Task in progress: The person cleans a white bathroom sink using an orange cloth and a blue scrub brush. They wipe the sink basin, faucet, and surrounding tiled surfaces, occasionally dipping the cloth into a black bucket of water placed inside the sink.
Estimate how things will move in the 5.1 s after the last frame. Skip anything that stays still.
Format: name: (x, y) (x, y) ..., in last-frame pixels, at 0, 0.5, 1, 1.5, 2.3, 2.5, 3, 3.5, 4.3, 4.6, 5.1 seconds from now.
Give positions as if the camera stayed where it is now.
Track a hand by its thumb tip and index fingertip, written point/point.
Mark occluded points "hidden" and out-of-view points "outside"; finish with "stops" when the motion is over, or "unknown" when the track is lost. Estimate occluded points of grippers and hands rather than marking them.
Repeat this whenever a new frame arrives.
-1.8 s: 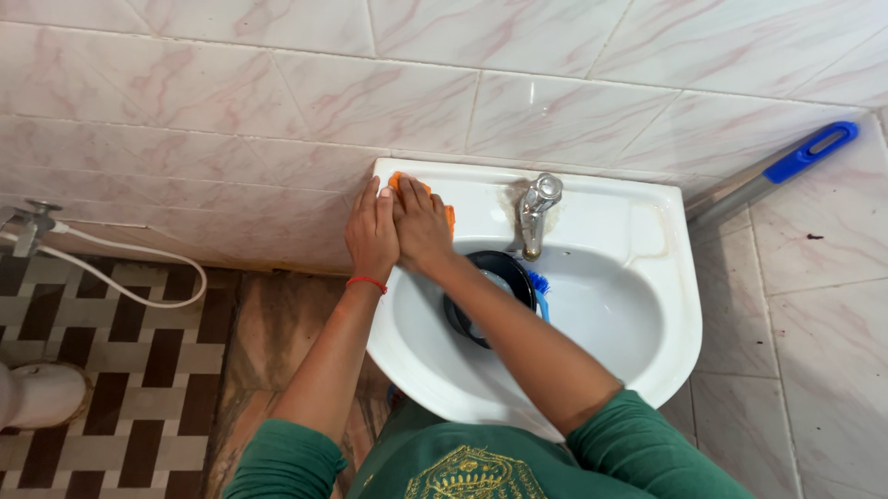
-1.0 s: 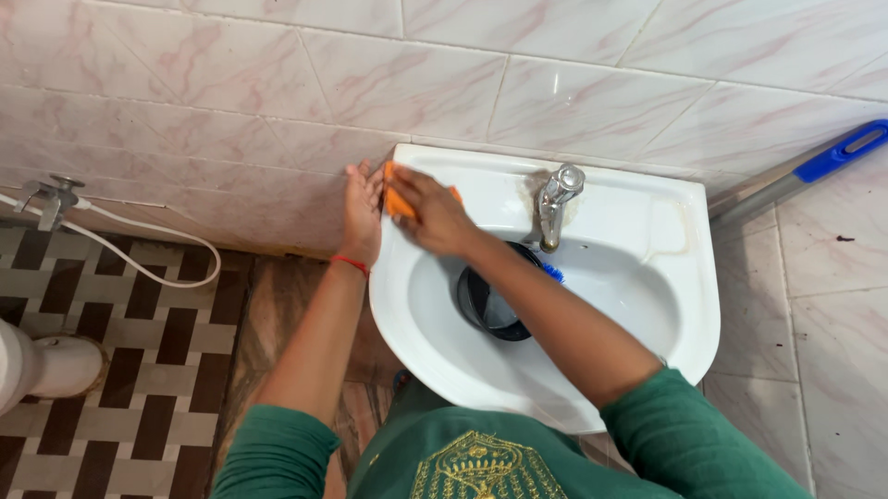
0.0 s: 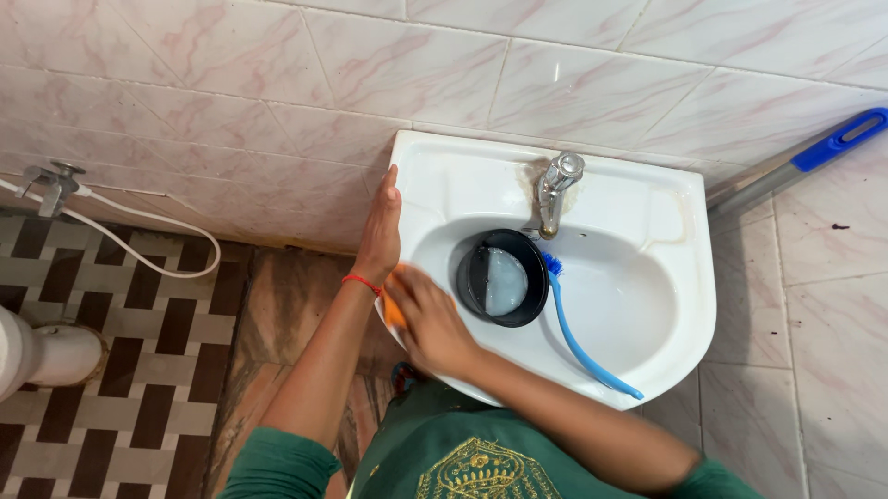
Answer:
orange cloth: (397, 308) (421, 207) (441, 331) (428, 325) (480, 194) (450, 195) (426, 228) (446, 167) (476, 188) (483, 192) (425, 260)
left hand: (391, 190)/(392, 167) (367, 181)/(392, 169) (368, 180)/(392, 168) (371, 178)/(392, 169) (378, 181)/(398, 169) (387, 185)/(398, 168) (311, 189)/(358, 166) (398, 191)/(385, 169) (424, 203)/(395, 167) (419, 204)/(391, 165) (348, 204)/(365, 172)
right hand: (405, 328)/(393, 282) (392, 235)/(403, 194) (437, 376)/(415, 352) (420, 366)/(397, 334) (441, 191)/(466, 155) (412, 198)/(419, 163) (393, 258)/(374, 234) (418, 180)/(416, 142) (450, 193)/(459, 163) (455, 183)/(464, 167) (411, 290)/(389, 269)

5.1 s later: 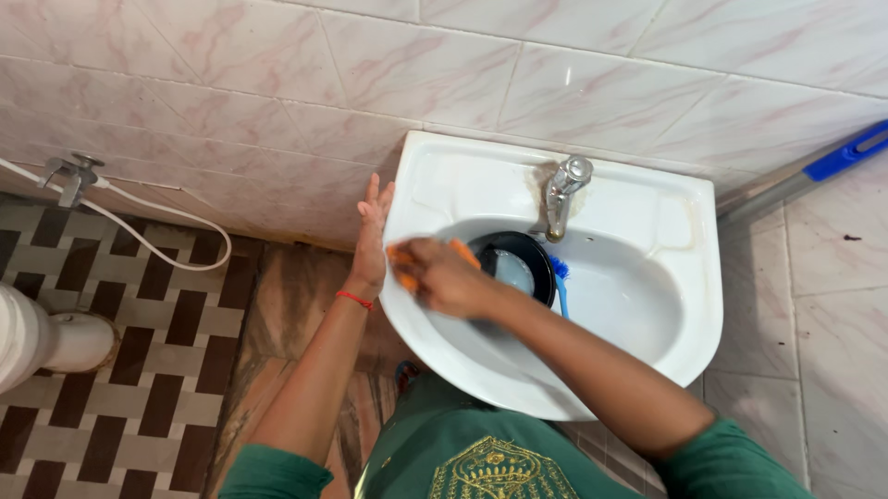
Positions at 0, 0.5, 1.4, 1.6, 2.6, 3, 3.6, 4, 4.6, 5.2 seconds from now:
orange cloth: (430, 262) (423, 322) (450, 358) (458, 361) (504, 361) (595, 358) (644, 327) (484, 337) (499, 348) (633, 334)
left hand: (356, 204)/(374, 174) (402, 230)/(399, 193) (451, 250)/(424, 207) (449, 257)/(430, 211) (437, 263)/(430, 215) (437, 263)/(430, 215) (433, 263)/(428, 215) (435, 264)/(431, 216) (435, 267)/(434, 216) (473, 289)/(464, 254)
right hand: (415, 291)/(394, 269) (440, 339)/(405, 325) (467, 371)/(438, 370) (471, 375)/(443, 369) (494, 379)/(485, 345) (558, 370)/(554, 356) (604, 345)/(611, 319) (489, 355)/(490, 338) (500, 366)/(494, 340) (597, 353)/(606, 334)

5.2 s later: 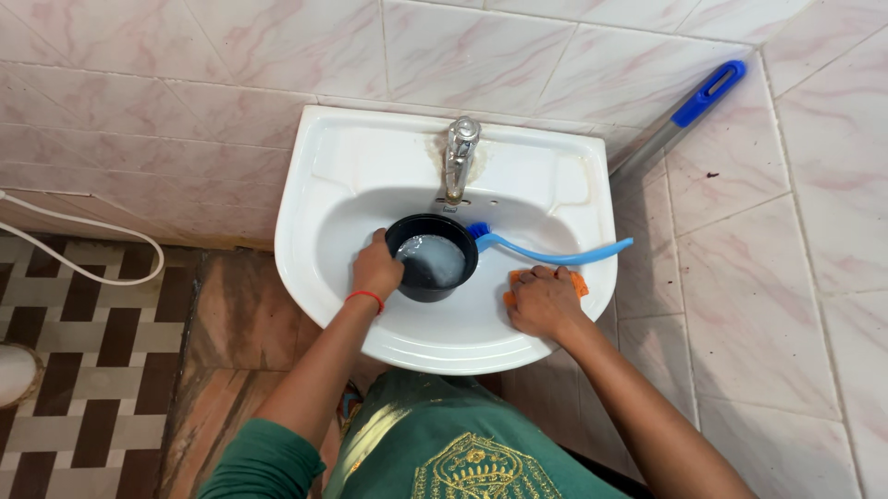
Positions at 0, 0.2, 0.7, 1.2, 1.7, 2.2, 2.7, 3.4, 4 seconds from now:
orange cloth: (547, 287) (547, 285) (535, 298) (545, 276) (557, 226) (570, 174) (526, 250) (464, 259) (456, 260)
small black bucket: (430, 256) (424, 253) (389, 205) (360, 142) (362, 139) (356, 135) stops
blue scrub brush: (548, 256) (548, 256) (548, 256) (548, 256) (546, 255) (590, 163) (567, 152) stops
left hand: (393, 262)/(384, 229) (381, 262)/(379, 228) (336, 206)/(325, 173) (309, 147)/(290, 109) (326, 149)/(278, 120) (395, 237)/(391, 199) (386, 246)/(386, 229) (386, 239)/(389, 230) (388, 239)/(392, 231)
right hand: (514, 309)/(524, 292) (515, 308)/(524, 293) (509, 311)/(517, 302) (520, 282)/(525, 267) (521, 268)/(537, 266) (565, 181)/(576, 168) (510, 275)/(507, 242) (464, 276)/(448, 259) (453, 255)/(458, 250)

